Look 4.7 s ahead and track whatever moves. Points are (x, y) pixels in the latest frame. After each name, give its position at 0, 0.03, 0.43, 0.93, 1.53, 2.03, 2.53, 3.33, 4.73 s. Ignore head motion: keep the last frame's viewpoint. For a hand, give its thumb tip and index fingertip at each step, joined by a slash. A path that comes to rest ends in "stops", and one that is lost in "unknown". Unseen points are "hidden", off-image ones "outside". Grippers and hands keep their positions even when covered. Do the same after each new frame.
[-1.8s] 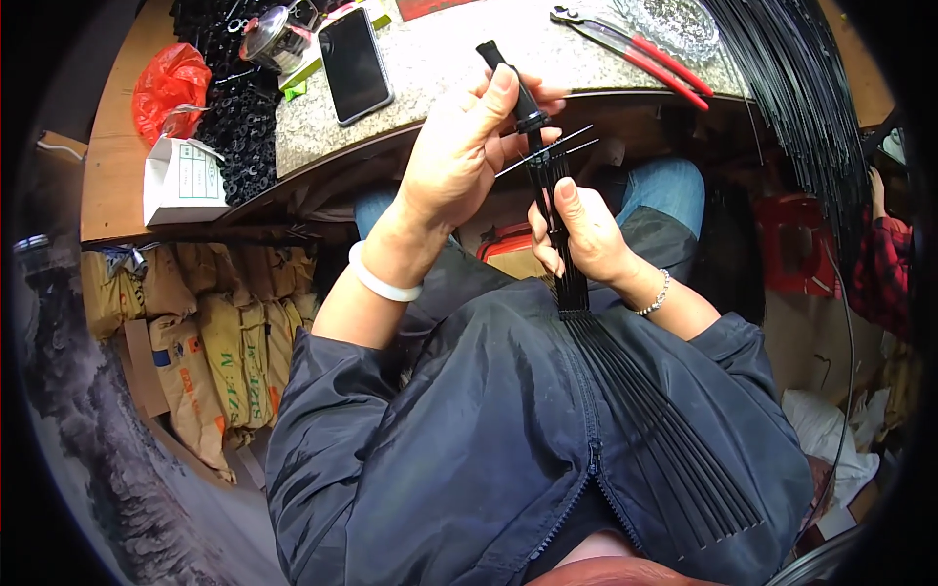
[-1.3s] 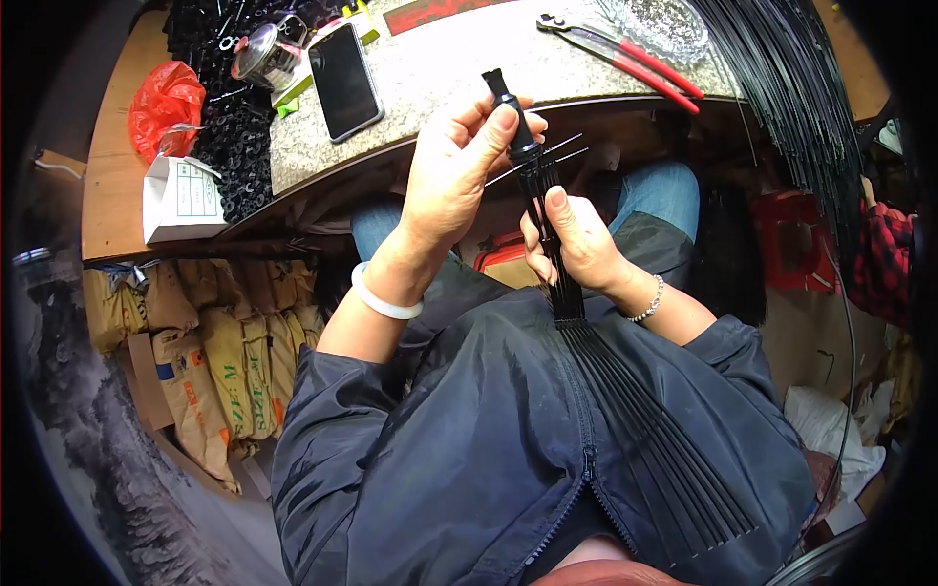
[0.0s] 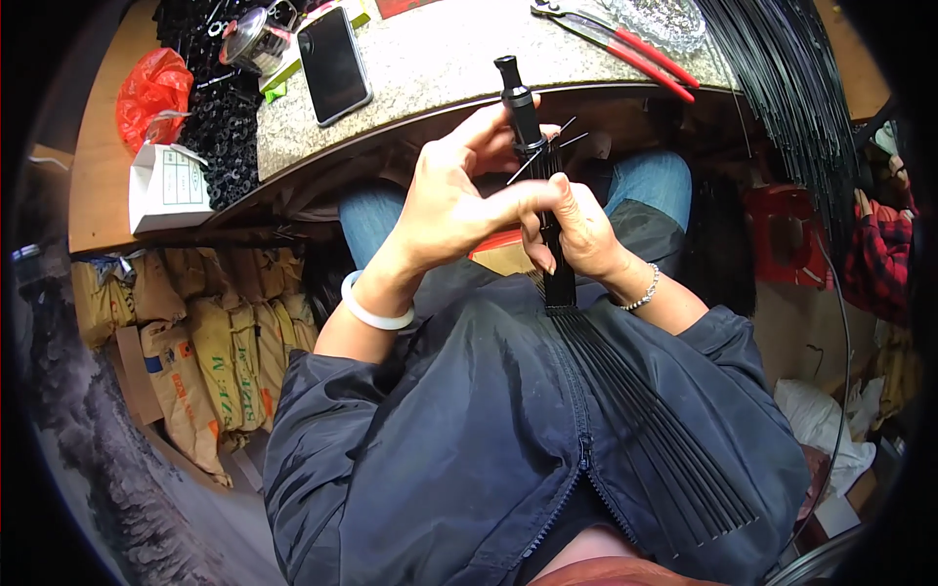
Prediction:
black plastic umbrella top cap: (520, 108) (519, 110) (531, 115) (581, 214) (490, 15) (496, 46) (465, 50) (454, 52) (427, 61)
bundle of black umbrella ribs: (561, 308) (561, 309) (555, 309) (577, 332) (514, 138) (481, 132) (472, 142) (469, 145) (453, 128)
left hand: (544, 184)/(537, 110) (542, 181)/(536, 111) (537, 184)/(550, 127) (543, 254)/(560, 206) (428, 53)/(502, 41) (508, 97)/(480, 60) (476, 102)/(463, 70) (476, 103)/(450, 64) (444, 112)/(437, 68)
right hand: (563, 174)/(530, 234) (563, 176)/(529, 236) (569, 181)/(538, 242) (589, 252)/(536, 274) (528, 91)/(492, 147) (509, 120)/(488, 125) (500, 125)/(490, 134) (494, 119)/(483, 119) (482, 125)/(485, 116)

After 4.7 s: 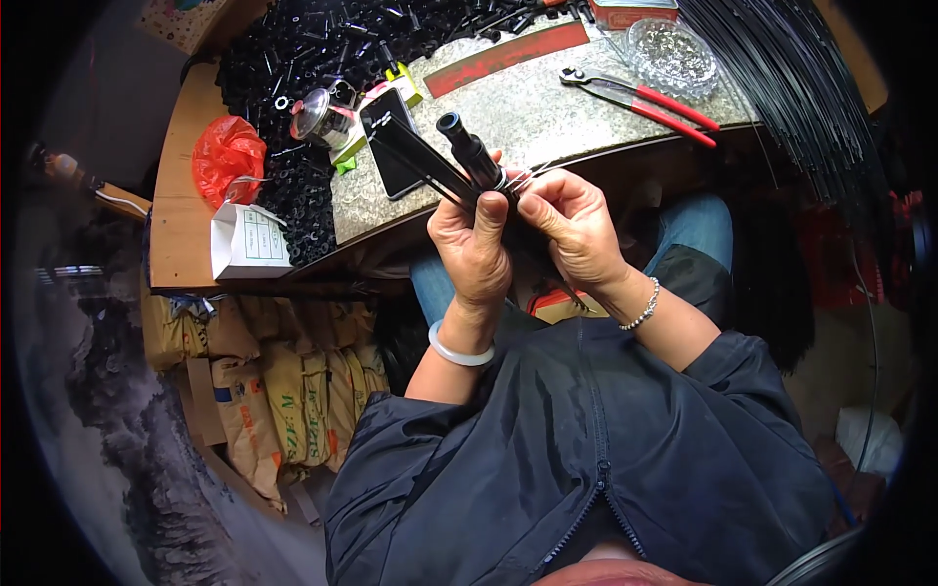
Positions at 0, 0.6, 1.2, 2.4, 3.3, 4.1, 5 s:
black plastic umbrella top cap: (471, 152) (477, 160) (408, 165) (378, 218) (402, 146) (410, 142) (425, 186)
bundle of black umbrella ribs: (498, 208) (504, 218) (460, 200) (418, 236) (441, 194) (450, 191) (455, 224)
red-handled pincers: (639, 100) (639, 100) (639, 100) (639, 100) (579, 186) (586, 190) (589, 278)
left hand: (487, 198)/(481, 154) (485, 213)/(493, 160) (512, 182)/(518, 152) (473, 196)/(475, 162) (472, 160)/(473, 128) (483, 168)/(485, 139) (509, 196)/(510, 156)
right hand: (522, 204)/(524, 194) (526, 193)/(532, 211) (498, 257)/(504, 231) (605, 164)/(618, 160) (647, 228)/(629, 181) (648, 224)/(646, 182) (646, 362)/(613, 324)

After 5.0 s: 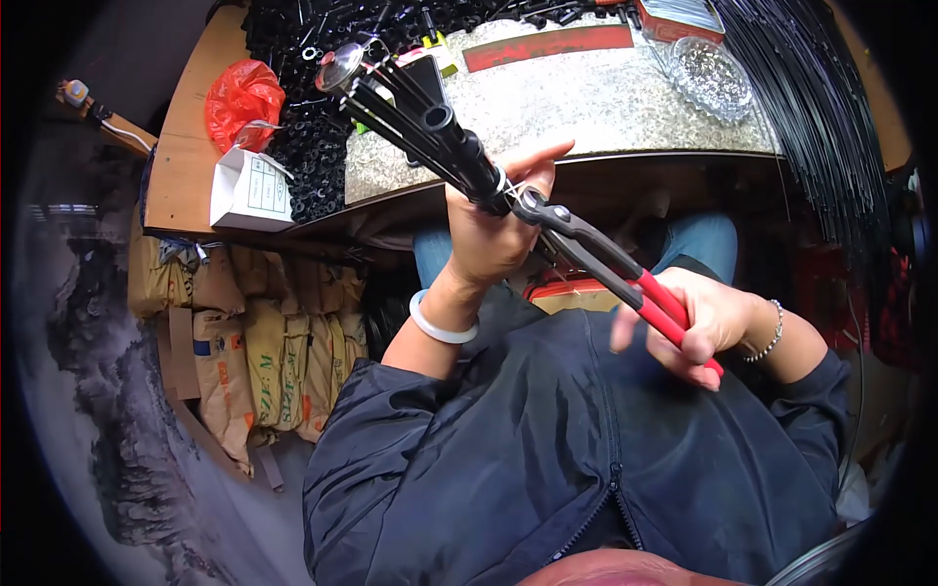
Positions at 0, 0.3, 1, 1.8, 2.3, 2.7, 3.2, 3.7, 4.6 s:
black plastic umbrella top cap: (463, 154) (478, 153) (480, 144) (469, 125) (442, 126) (447, 116) (456, 115) (470, 118) (475, 138)
bundle of black umbrella ribs: (488, 198) (495, 200) (499, 197) (494, 179) (473, 178) (469, 175) (477, 175) (485, 181) (495, 200)
red-handled pincers: (616, 272) (621, 278) (615, 232) (649, 126) (592, 112) (615, 168) (619, 175) (625, 179) (626, 276)
left hand: (548, 178)/(554, 140) (549, 180)/(558, 142) (557, 179)/(565, 141) (554, 150)/(555, 123) (525, 141)/(543, 136) (512, 134)/(520, 113) (518, 139)/(530, 114) (530, 143)/(544, 133) (551, 157)/(569, 126)
right hand: (656, 362)/(626, 322) (655, 350)/(630, 309) (657, 273)/(624, 208) (644, 221)/(651, 210) (601, 202)/(607, 186) (674, 206)/(669, 174) (677, 209)/(686, 185) (675, 221)/(695, 201) (666, 363)/(635, 306)

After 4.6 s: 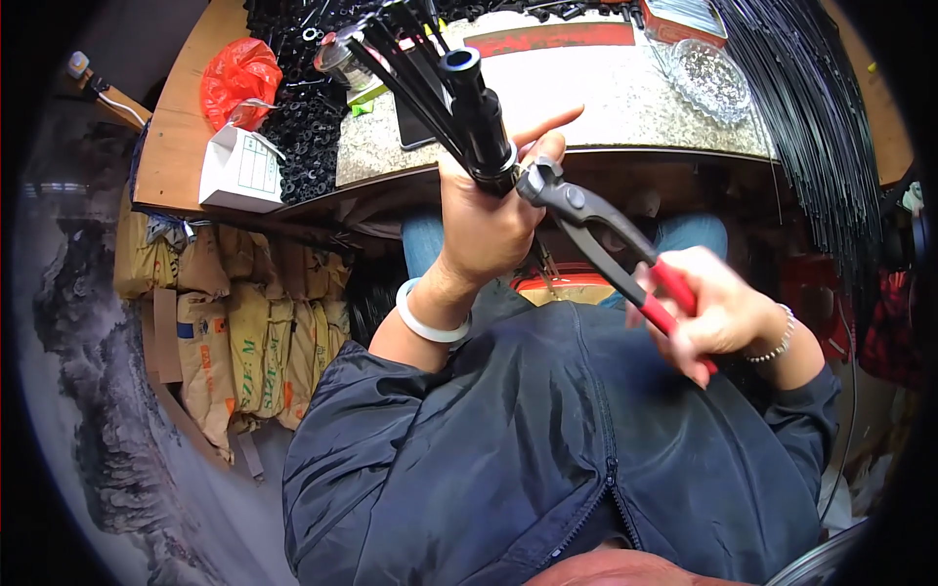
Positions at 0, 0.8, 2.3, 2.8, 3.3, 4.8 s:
black plastic umbrella top cap: (476, 116) (491, 115) (497, 118) (527, 123) (527, 130) (509, 130)
bundle of black umbrella ribs: (492, 179) (498, 178) (504, 177) (531, 185) (530, 194) (519, 192)
red-handled pincers: (621, 261) (618, 211) (689, 67) (685, 165) (596, 290) (599, 299)
left hand: (552, 139)/(570, 110) (555, 145)/(565, 116) (564, 140)/(571, 112) (595, 152)/(601, 126) (587, 180)/(604, 137) (576, 176)/(589, 131)
right hand: (659, 352)/(628, 295) (648, 254)/(618, 201) (704, 79)/(713, 74) (666, 115)/(671, 102) (574, 197)/(585, 168) (552, 196)/(565, 173)

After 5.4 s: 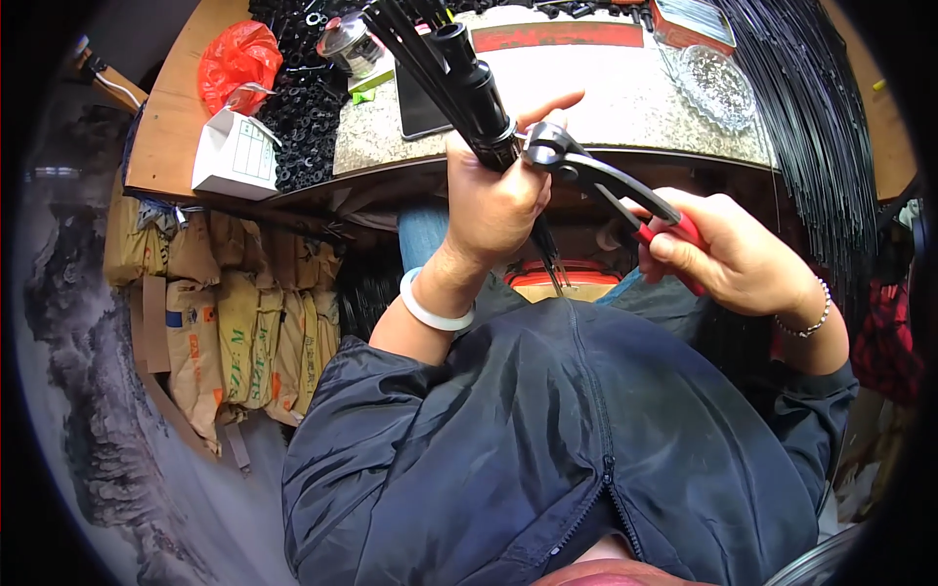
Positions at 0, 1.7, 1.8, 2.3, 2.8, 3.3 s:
black plastic umbrella top cap: (475, 88) (428, 81) (334, 85) (293, 226) hidden hidden
bundle of black umbrella ribs: (495, 155) (451, 138) (427, 136) (343, 238) hidden hidden
red-handled pincers: (623, 198) (596, 163) (615, 119) (628, 109) stops
left hand: (556, 123)/(570, 109) (520, 113)/(512, 58) (483, 99)/(475, 48) (387, 176)/(418, 133) (580, 241)/(579, 203) (605, 249)/(612, 178)
right hand: (651, 246)/(646, 233) (632, 202)/(648, 174) (635, 164)/(640, 128) (551, 358)/(541, 277) (584, 230)/(588, 236) (693, 163)/(660, 99)

